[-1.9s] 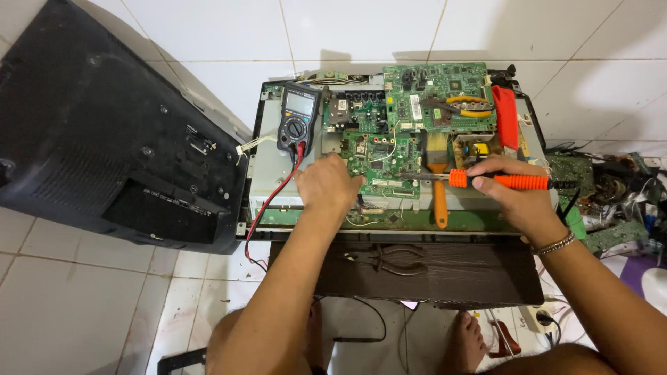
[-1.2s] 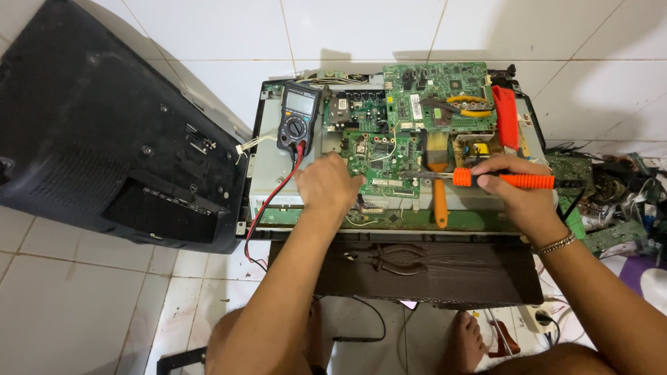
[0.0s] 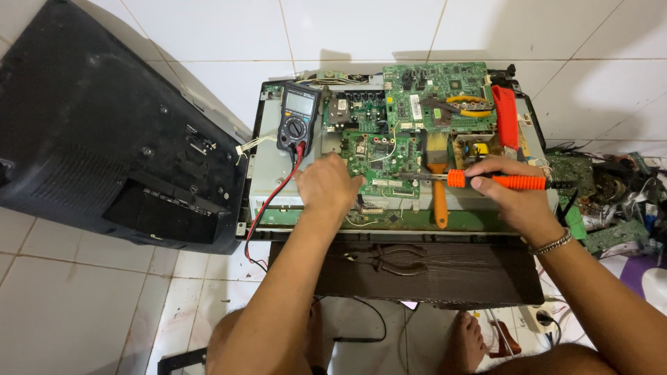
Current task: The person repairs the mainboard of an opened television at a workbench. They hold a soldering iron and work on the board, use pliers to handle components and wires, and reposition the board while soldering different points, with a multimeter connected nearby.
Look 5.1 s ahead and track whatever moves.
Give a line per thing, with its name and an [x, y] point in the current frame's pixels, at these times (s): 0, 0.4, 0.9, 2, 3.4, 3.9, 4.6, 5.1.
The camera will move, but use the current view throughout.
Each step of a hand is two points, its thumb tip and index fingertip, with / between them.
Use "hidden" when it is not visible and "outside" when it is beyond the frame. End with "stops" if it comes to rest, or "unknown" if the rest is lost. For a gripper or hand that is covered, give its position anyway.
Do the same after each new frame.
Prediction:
orange soldering iron: [480, 181] [481, 180] [482, 178] [482, 177] [482, 176] [483, 175] [479, 166] [482, 169]
right hand: [474, 184]/[471, 175] [476, 184]/[473, 174] [479, 181]/[475, 171] [481, 177]/[475, 171] [482, 173]/[475, 169] [482, 172]/[476, 168] [477, 163]/[470, 161] [480, 162]/[474, 162]

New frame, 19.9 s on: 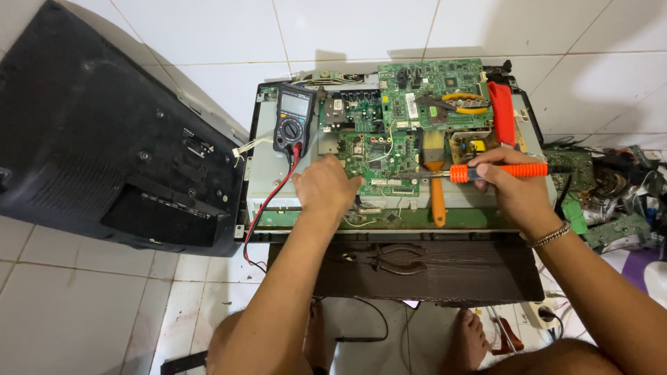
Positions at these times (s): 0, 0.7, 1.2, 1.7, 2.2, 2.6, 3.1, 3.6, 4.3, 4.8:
orange soldering iron: [479, 173] [485, 169] [480, 173] [485, 172] [481, 169] [480, 169] [482, 169] [664, 128] [503, 170] [478, 172]
right hand: [482, 169]/[474, 167] [487, 165]/[479, 161] [482, 170]/[475, 167] [488, 167]/[481, 165] [483, 164]/[475, 160] [483, 164]/[475, 161] [488, 162]/[478, 161] outside [512, 167]/[501, 157] [479, 167]/[472, 162]

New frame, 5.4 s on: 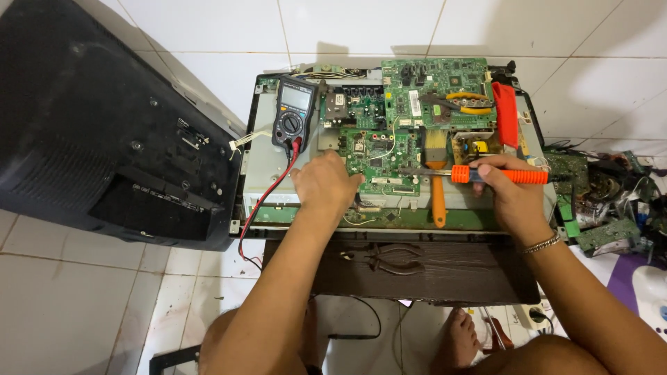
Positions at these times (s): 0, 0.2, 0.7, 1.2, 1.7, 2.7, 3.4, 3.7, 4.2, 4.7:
orange soldering iron: [482, 175] [484, 175] [483, 175] [482, 176] [482, 176] [482, 176] [483, 176] [483, 177] outside outside
right hand: [483, 169]/[476, 166] [487, 169]/[481, 165] [485, 169]/[479, 166] [483, 169]/[477, 166] [482, 169]/[477, 167] [482, 169]/[476, 166] [483, 170]/[480, 167] [484, 168]/[478, 168] outside outside

